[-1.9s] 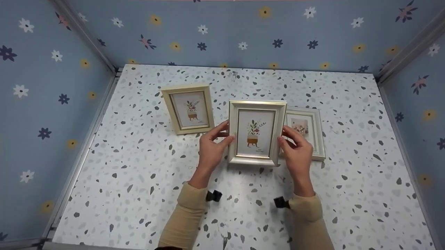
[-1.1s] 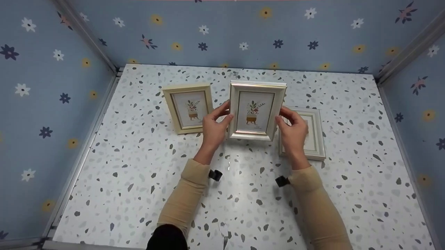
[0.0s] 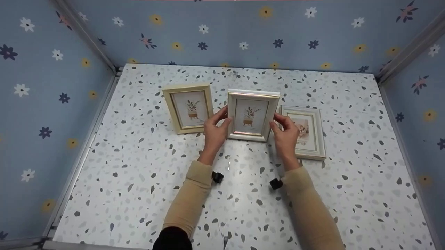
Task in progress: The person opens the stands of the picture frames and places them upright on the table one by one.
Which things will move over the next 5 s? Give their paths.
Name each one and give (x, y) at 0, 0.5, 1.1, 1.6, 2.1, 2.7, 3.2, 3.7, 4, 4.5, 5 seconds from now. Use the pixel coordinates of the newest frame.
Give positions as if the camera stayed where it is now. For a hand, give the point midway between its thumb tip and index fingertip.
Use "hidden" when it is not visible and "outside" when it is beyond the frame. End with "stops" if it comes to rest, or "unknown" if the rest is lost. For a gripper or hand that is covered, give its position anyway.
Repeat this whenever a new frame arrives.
left hand: (225, 109) (223, 111) (220, 117) (226, 123) (250, 131) (273, 139) (279, 140) (283, 139) (283, 141) (282, 138) (281, 135)
right hand: (267, 115) (267, 116) (274, 120) (288, 127) (307, 135) (321, 138) (321, 132) (326, 126) (327, 126) (331, 128) (333, 129)

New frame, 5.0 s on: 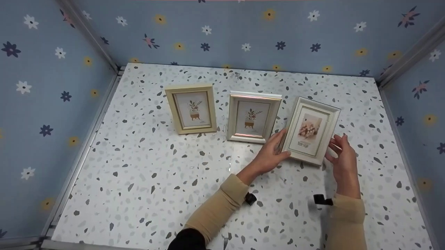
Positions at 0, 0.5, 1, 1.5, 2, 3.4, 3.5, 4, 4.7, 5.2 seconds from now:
white picture frame with pink flower print: (310, 131) (316, 131) (320, 133) (327, 139) (329, 146) (332, 161) (332, 161) (334, 161) (326, 154) (317, 143)
left hand: (282, 137) (283, 137) (284, 140) (291, 152) (280, 146) (281, 148) (281, 148) (279, 145) (277, 142) (284, 146)

